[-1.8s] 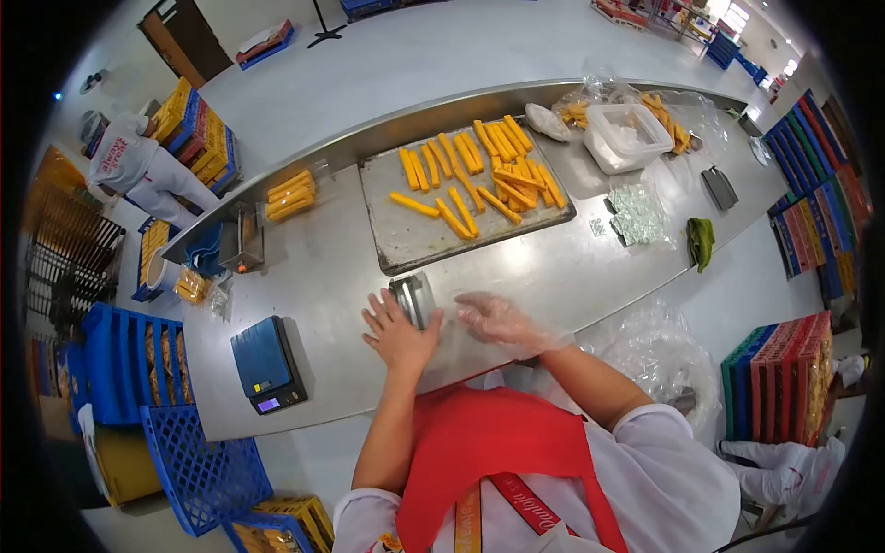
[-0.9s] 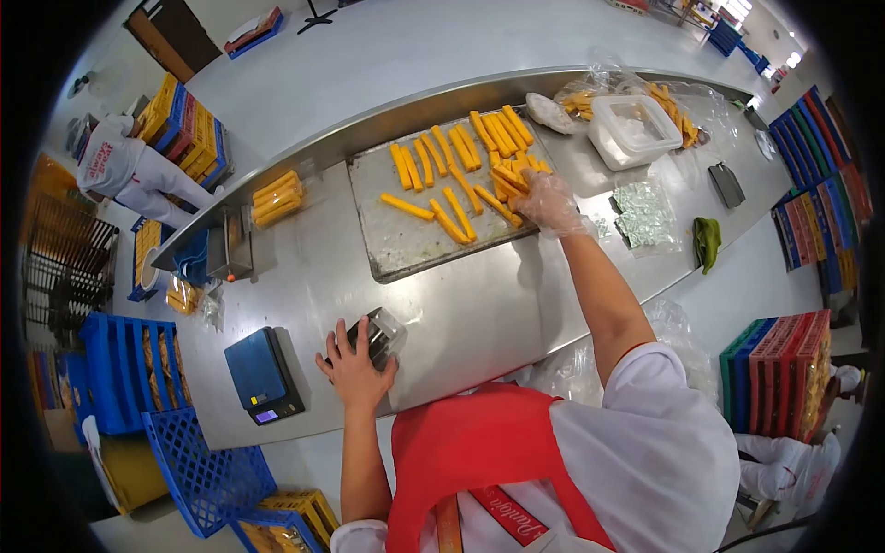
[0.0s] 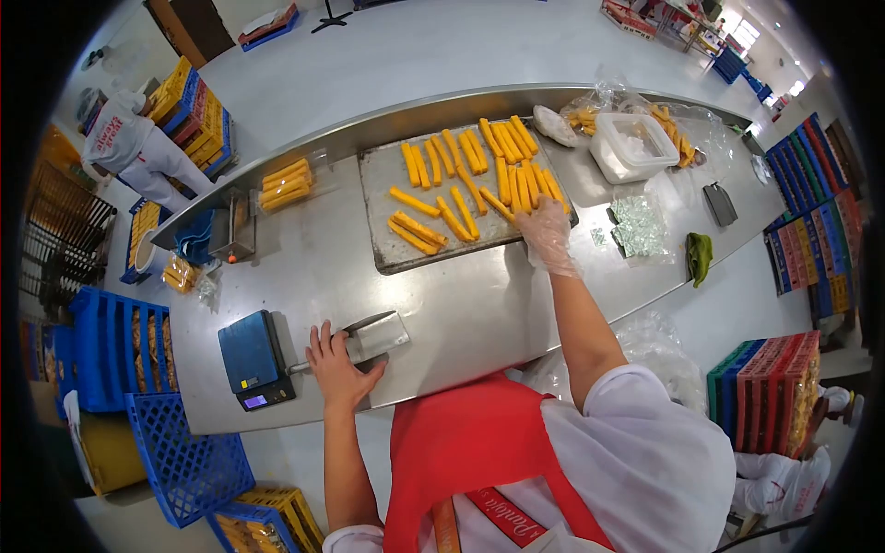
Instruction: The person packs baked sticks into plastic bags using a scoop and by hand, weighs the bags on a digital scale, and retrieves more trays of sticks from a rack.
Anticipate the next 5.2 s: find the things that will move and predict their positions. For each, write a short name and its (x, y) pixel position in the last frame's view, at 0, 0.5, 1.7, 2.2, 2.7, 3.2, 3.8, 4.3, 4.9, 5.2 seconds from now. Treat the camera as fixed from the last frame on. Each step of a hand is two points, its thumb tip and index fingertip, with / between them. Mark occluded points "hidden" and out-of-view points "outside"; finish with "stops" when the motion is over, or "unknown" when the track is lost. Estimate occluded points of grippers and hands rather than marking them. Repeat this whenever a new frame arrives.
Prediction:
metal scoop: (371, 337) (386, 332) (385, 333) (402, 331) (417, 325) stops
bunch of baked sticks: (513, 185) (513, 185) (510, 185) (433, 321) (427, 322) (427, 322) (427, 322) (427, 322) hidden hidden
bunch of baked sticks: (543, 182) (543, 182) (543, 182) (543, 182) (543, 182) (537, 183) (528, 191) (489, 269) (433, 324) (430, 323)
left hand: (379, 363)/(345, 337) (392, 356)/(362, 328) (391, 356)/(366, 339) (411, 349)/(387, 330) (428, 347)/(403, 309) stops
right hand: (520, 208)/(536, 200) (503, 219)/(516, 223) (516, 205)/(530, 198) (457, 305)/(470, 313) (553, 221)/(562, 210) (560, 203)/(562, 197) (537, 214)/(551, 190) (514, 293)/(511, 257) (461, 312)/(461, 297) (461, 314)/(464, 302)

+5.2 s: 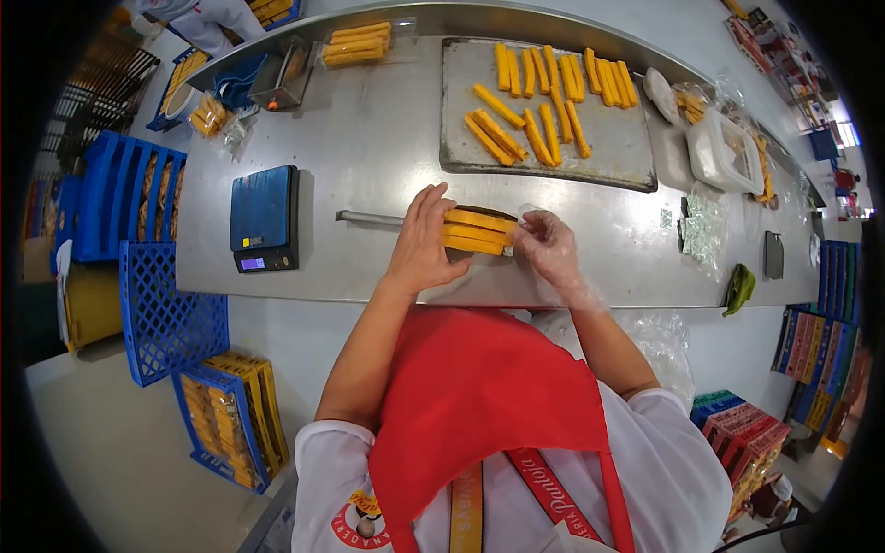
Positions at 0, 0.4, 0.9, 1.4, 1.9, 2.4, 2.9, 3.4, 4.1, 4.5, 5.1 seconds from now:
bunch of baked sticks: (613, 83) (613, 83) (613, 83) (613, 83) (613, 83) (613, 83) (613, 83) (616, 106) (616, 137) (618, 136) (527, 220)
left hand: (465, 257)/(455, 204) (465, 257)/(453, 204) (465, 258)/(455, 204) (464, 259)/(454, 204) (464, 252)/(433, 188) (387, 239)/(331, 205) (326, 272)/(272, 251) (324, 277)/(276, 255) (355, 278)/(310, 246) (355, 288)/(311, 255) (439, 283)/(417, 228)
right hand: (515, 235)/(521, 223) (516, 237)/(519, 223) (533, 236)/(529, 228) (529, 240)/(521, 226) (508, 237)/(514, 214) (561, 174)/(561, 176) (609, 111)/(623, 106) (613, 129)/(629, 122) (612, 158)/(635, 151) (617, 154)/(641, 151) (556, 238)/(552, 203)

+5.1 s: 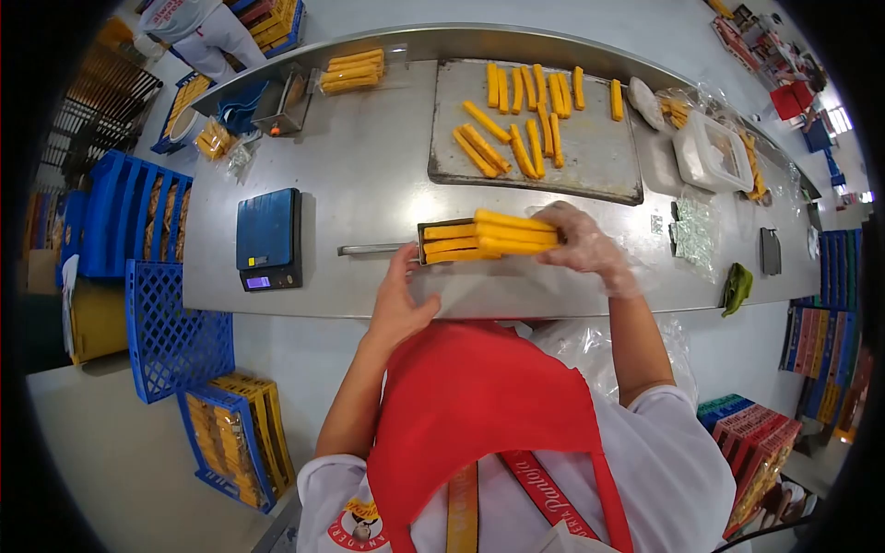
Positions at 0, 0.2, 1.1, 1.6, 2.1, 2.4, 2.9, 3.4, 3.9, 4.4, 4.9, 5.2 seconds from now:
metal scoop: (445, 243) (462, 237) stops
clear plastic bag: hidden hidden hidden hidden hidden hidden hidden hidden hidden (709, 405) (722, 367) (630, 312)
bunch of baked sticks: (516, 232) (479, 237) stops
left hand: (434, 296)/(412, 244) (445, 281)/(424, 228) (332, 251)/(307, 217) (378, 199)/(368, 153) (429, 254)/(423, 205) (511, 294)/(524, 252) (527, 335)/(546, 298) (530, 334)/(546, 298) (538, 338)/(556, 305) (529, 336)/(544, 296) (126, 444)/(122, 445) (247, 364)/(249, 344)
right hand: (544, 247)/(540, 214) (513, 261)/(504, 213) (680, 271)/(683, 265) (644, 225)/(649, 218) (656, 342)/(654, 340) (618, 417)/(618, 416) (616, 400)/(621, 398) (623, 380)/(622, 383) (641, 392)/(640, 394) (712, 394)/(707, 400) (738, 378)/(733, 387) (710, 300)/(702, 313)

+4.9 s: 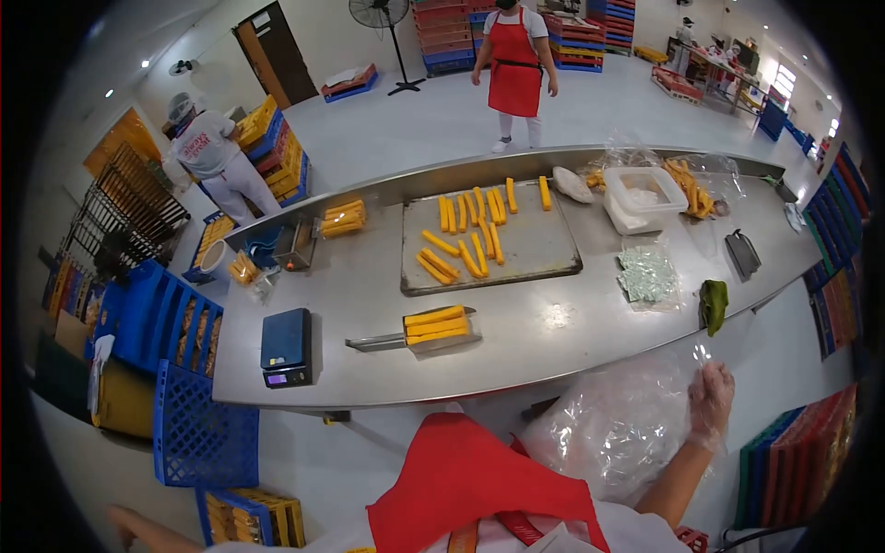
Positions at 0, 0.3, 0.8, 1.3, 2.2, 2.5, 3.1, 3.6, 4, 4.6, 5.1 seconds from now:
metal scoop: (430, 332) (430, 332) (430, 332) (430, 332) (430, 332) (430, 332) (430, 332) (430, 332) (431, 327) (397, 371) (410, 343)
clear plastic bag: (684, 362) (510, 320) (439, 328) (367, 325) (320, 331) (344, 336) (316, 324) (331, 341) (327, 305) (345, 315) (388, 335)
bunch of baked sticks: (436, 325) (436, 325) (436, 325) (436, 325) (436, 325) (436, 325) (436, 325) (436, 325) (441, 320) (396, 364) (404, 340)
left hand: (137, 477)/(133, 478) (261, 421)/(265, 410) (309, 317)/(352, 305) (274, 334)/(278, 324) (266, 376)/(258, 363) (266, 387)/(269, 386) (298, 331)/(302, 317) (312, 316)/(316, 288) (343, 328)/(347, 301) (339, 338)/(359, 309) (421, 371)/(428, 337)
right hand: (707, 363)/(707, 374) (576, 288)/(581, 304) (517, 306)/(519, 318) (435, 300)/(434, 312) (359, 295)/(362, 299) (364, 297)/(369, 304) (280, 319)/(290, 321) (333, 306)/(339, 301) (411, 321)/(398, 327) (414, 384)/(412, 394) (433, 363)/(441, 367)

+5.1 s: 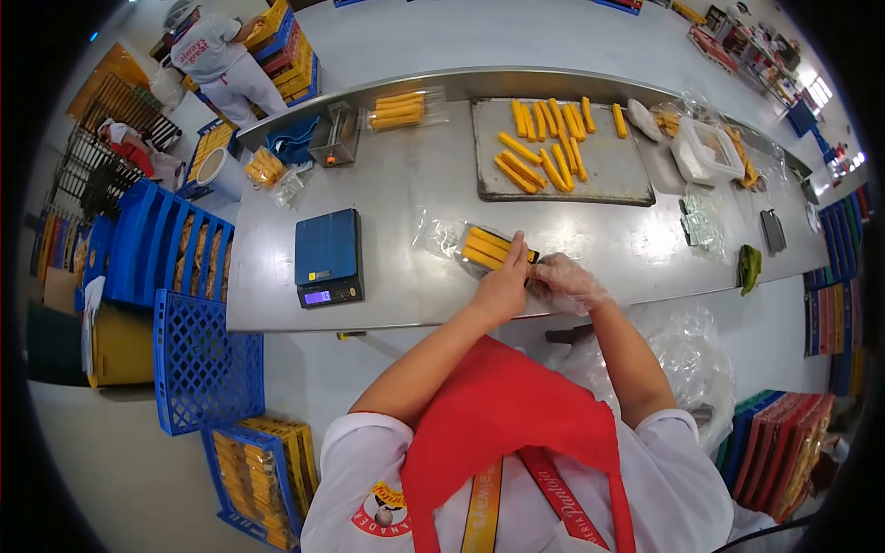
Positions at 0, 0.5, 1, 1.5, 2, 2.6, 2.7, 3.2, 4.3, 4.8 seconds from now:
metal scoop: (498, 254) (532, 254) (548, 255) (595, 244) (596, 242) (592, 241) (592, 241) (596, 237) (582, 230) (582, 230)
clear plastic bag: (463, 243) (476, 250) (474, 258) (334, 226) (322, 236) stops
bunch of baked sticks: (488, 250) (522, 251) (488, 255) (332, 225) (319, 236) stops
left hand: (516, 287)/(525, 249) (501, 271)/(520, 226) (476, 269)/(478, 236) (346, 235)/(317, 229) (316, 217)/(279, 183) (321, 216)/(290, 175) (321, 216)/(291, 175) (297, 246)/(261, 210) (351, 431)/(335, 440) (358, 434)/(338, 439)
right hand: (532, 280)/(536, 284) (598, 267)/(592, 256) (579, 249)/(578, 246) (633, 238)/(629, 240) (630, 238)/(624, 235) (629, 236)/(624, 236) (628, 236)/(625, 235) (632, 225)/(630, 222) (535, 154)/(544, 151) (538, 173)/(546, 175)

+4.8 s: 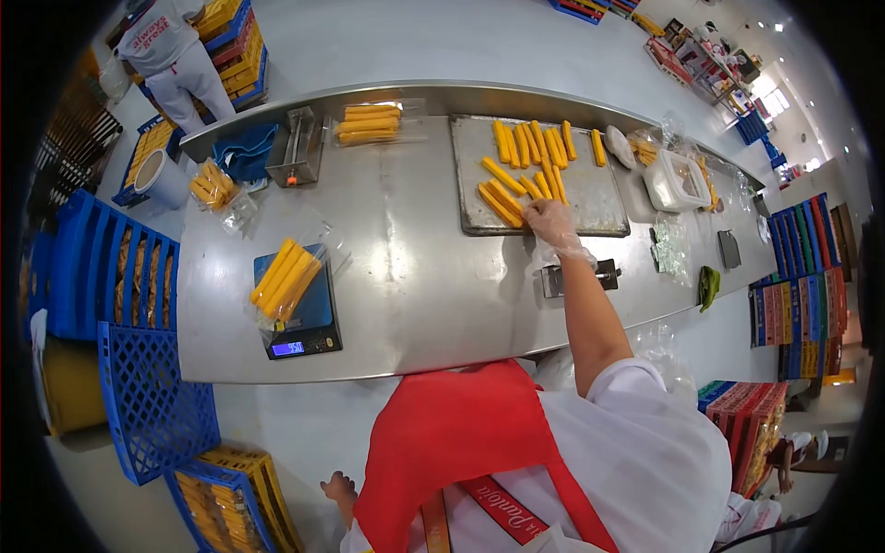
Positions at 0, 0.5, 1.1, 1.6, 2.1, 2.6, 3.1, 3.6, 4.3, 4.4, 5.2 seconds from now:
metal scoop: (579, 278) (579, 278) (579, 278) (579, 278) (579, 278) (579, 278) (579, 278) (579, 278) (579, 278) (579, 278) (554, 278)
clear plastic bag: (288, 279) (288, 279) (288, 279) (288, 279) (288, 279) (287, 280) (338, 286) (404, 319) (415, 331) (400, 288) (373, 144)
bunch of baked sticks: (288, 279) (288, 279) (288, 279) (288, 279) (288, 279) (287, 280) (338, 285) (402, 320) (416, 331) (400, 288) (373, 144)
single baked stick: (532, 189) (528, 183) (270, 273) (273, 269) (273, 269) (271, 261) (398, 204) (423, 313) (417, 331) (404, 288) hidden
left hand: (338, 475)/(316, 480) (329, 459)/(308, 465) (353, 481)/(339, 491) (358, 486)/(346, 495) (289, 469)/(273, 481) (279, 328)/(238, 275) (296, 312)/(314, 283) (361, 329)/(388, 317) (402, 353)/(408, 308) (389, 312)/(388, 267) (386, 173)/(397, 126)
right hand: (527, 208)/(533, 208) (510, 201)/(519, 194) (289, 260)/(291, 253) (316, 213)/(318, 206) (301, 231)/(299, 221) (298, 253)/(288, 239) (427, 190)/(422, 184) (466, 284)/(446, 279) (448, 302)/(458, 297) (472, 261)/(479, 262) (581, 276)/(583, 272)

